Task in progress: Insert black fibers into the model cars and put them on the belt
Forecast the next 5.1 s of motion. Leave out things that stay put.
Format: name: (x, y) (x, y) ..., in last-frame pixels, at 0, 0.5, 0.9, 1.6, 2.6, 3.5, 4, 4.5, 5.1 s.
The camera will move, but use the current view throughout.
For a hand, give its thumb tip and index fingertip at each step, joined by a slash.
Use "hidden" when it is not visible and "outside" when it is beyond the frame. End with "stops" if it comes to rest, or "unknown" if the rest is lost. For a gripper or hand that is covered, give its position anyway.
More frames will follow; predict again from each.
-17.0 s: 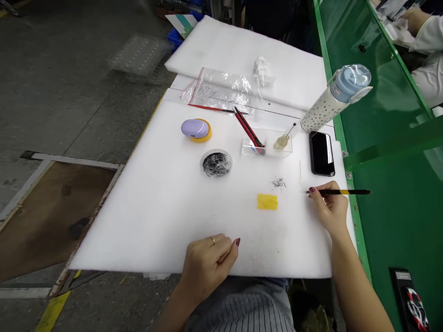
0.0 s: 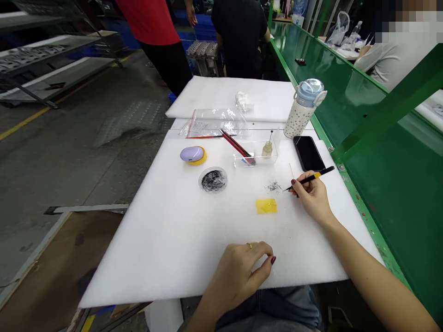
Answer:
black tweezers with yellow band: (309, 179) (310, 178) (313, 179) (322, 195) (327, 207) (320, 195) stops
left hand: (267, 256)/(270, 263) (268, 256)/(271, 262) (264, 254)/(269, 256) (266, 250)/(262, 254) (264, 253)/(268, 258) stops
right hand: (290, 180)/(298, 182) (290, 178)/(299, 181) (294, 178)/(300, 182) (301, 177)/(313, 191) (304, 194)/(325, 210) (295, 198)/(306, 206) (294, 198)/(304, 206) (295, 199)/(300, 204) (295, 198)/(299, 204)

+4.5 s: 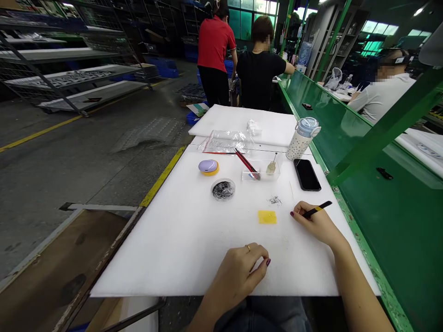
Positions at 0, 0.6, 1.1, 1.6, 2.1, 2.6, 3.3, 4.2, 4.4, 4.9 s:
black tweezers with yellow band: (314, 211) (314, 211) (314, 211) (314, 210) (314, 212) (314, 211) (314, 211) (303, 193) (301, 192) (302, 207)
left hand: (263, 260)/(266, 267) (263, 259)/(266, 266) (263, 260)/(266, 267) (263, 259)/(267, 266) (263, 260)/(266, 267) (263, 260)/(266, 267) (263, 260)/(267, 267) (265, 259)/(272, 254) (265, 259)/(271, 255) (266, 262)/(271, 258)
right hand: (292, 213)/(297, 219) (292, 213)/(296, 219) (292, 212)/(296, 219) (292, 213)/(296, 219) (292, 213)/(297, 219) (292, 212)/(297, 219) (292, 212)/(299, 220) (278, 193)/(290, 202) (276, 192)/(287, 201) (281, 195)/(281, 201)

